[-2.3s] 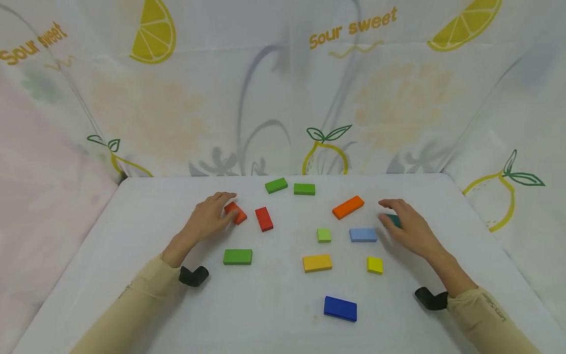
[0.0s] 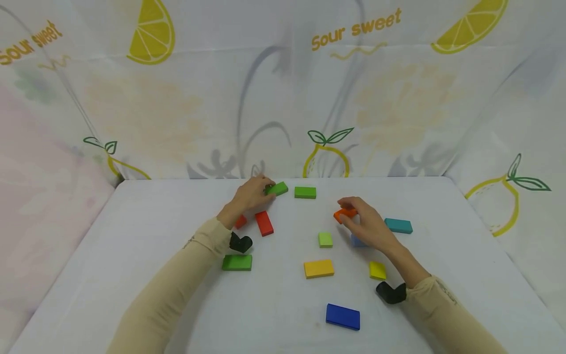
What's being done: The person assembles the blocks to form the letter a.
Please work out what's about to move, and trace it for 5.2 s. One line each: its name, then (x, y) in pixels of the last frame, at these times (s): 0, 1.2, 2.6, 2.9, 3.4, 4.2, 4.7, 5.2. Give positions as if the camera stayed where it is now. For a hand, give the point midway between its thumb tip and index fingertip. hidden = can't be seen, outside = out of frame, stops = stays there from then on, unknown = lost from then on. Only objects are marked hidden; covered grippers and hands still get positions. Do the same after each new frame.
green rectangular block: (277, 189) (278, 195) (280, 196) (281, 197) (283, 198) stops
left hand: (270, 191) (271, 196) (274, 197) (275, 198) (276, 199) (278, 202) (280, 204) (279, 209)
right hand: (335, 211) (317, 201) (305, 193) (306, 195) (306, 199) stops

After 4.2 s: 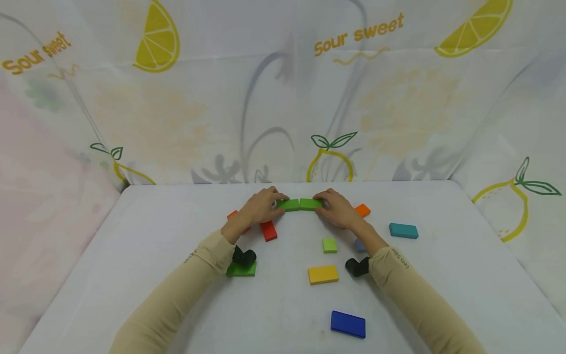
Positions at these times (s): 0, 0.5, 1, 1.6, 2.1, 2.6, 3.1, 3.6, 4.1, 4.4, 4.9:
long orange block: (359, 212) (359, 212) (359, 212) (359, 212) (359, 212) (359, 212) (359, 212) (354, 217) (353, 217) stops
left hand: (281, 207) (284, 208) (283, 213) (281, 214) (281, 214) (282, 212) (320, 237) (327, 244) (326, 247) stops
right hand: (310, 204) (311, 206) (310, 206) (311, 206) (312, 204) (346, 201) (356, 209) (354, 216) (352, 218) (351, 219) (346, 217)

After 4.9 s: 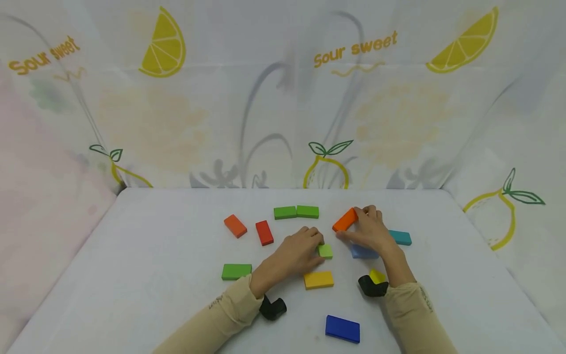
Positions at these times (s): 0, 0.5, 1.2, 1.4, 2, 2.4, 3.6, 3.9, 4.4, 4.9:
long orange block: (345, 220) (337, 220) (334, 221) (333, 221) (330, 221) stops
right hand: (342, 222) (335, 222) (331, 223) (330, 224) unknown

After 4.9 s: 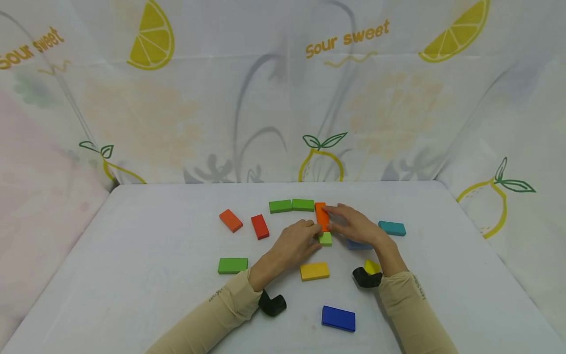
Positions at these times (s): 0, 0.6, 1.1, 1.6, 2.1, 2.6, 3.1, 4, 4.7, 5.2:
left hand: (316, 245) (317, 245) (317, 244) (317, 244) (318, 243) (318, 243) (317, 238) (279, 207) (296, 215) (298, 216)

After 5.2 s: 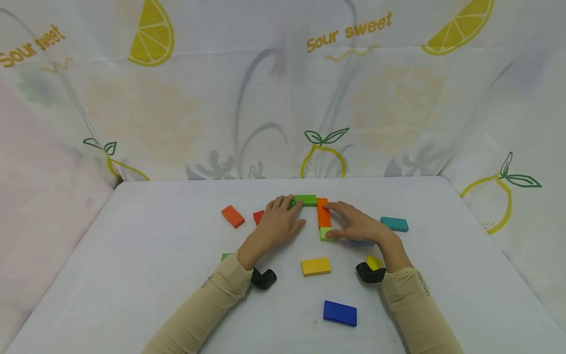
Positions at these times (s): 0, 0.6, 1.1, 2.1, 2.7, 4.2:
left hand: (299, 212) (298, 213) (298, 213) (296, 206) (283, 212) (273, 235)
right hand: (320, 222) (322, 222) (321, 223) (320, 222) (334, 218) (353, 238)

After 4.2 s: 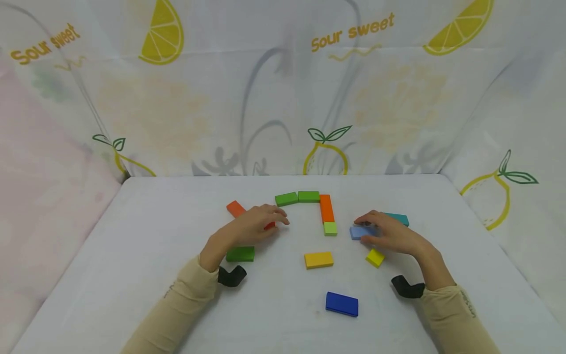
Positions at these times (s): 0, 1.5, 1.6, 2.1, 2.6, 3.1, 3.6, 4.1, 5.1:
yellow rectangular block: (318, 260) (312, 257) (310, 257) (302, 252) (298, 250) (296, 249) (292, 249) stops
light blue rectangular block: (363, 232) (359, 236) (358, 236) (356, 241) (352, 243) (349, 246) (345, 248) (343, 249) (334, 250)
left hand: (277, 229) (304, 263) (304, 263) (297, 255) (293, 253) (290, 252) (287, 250) stops

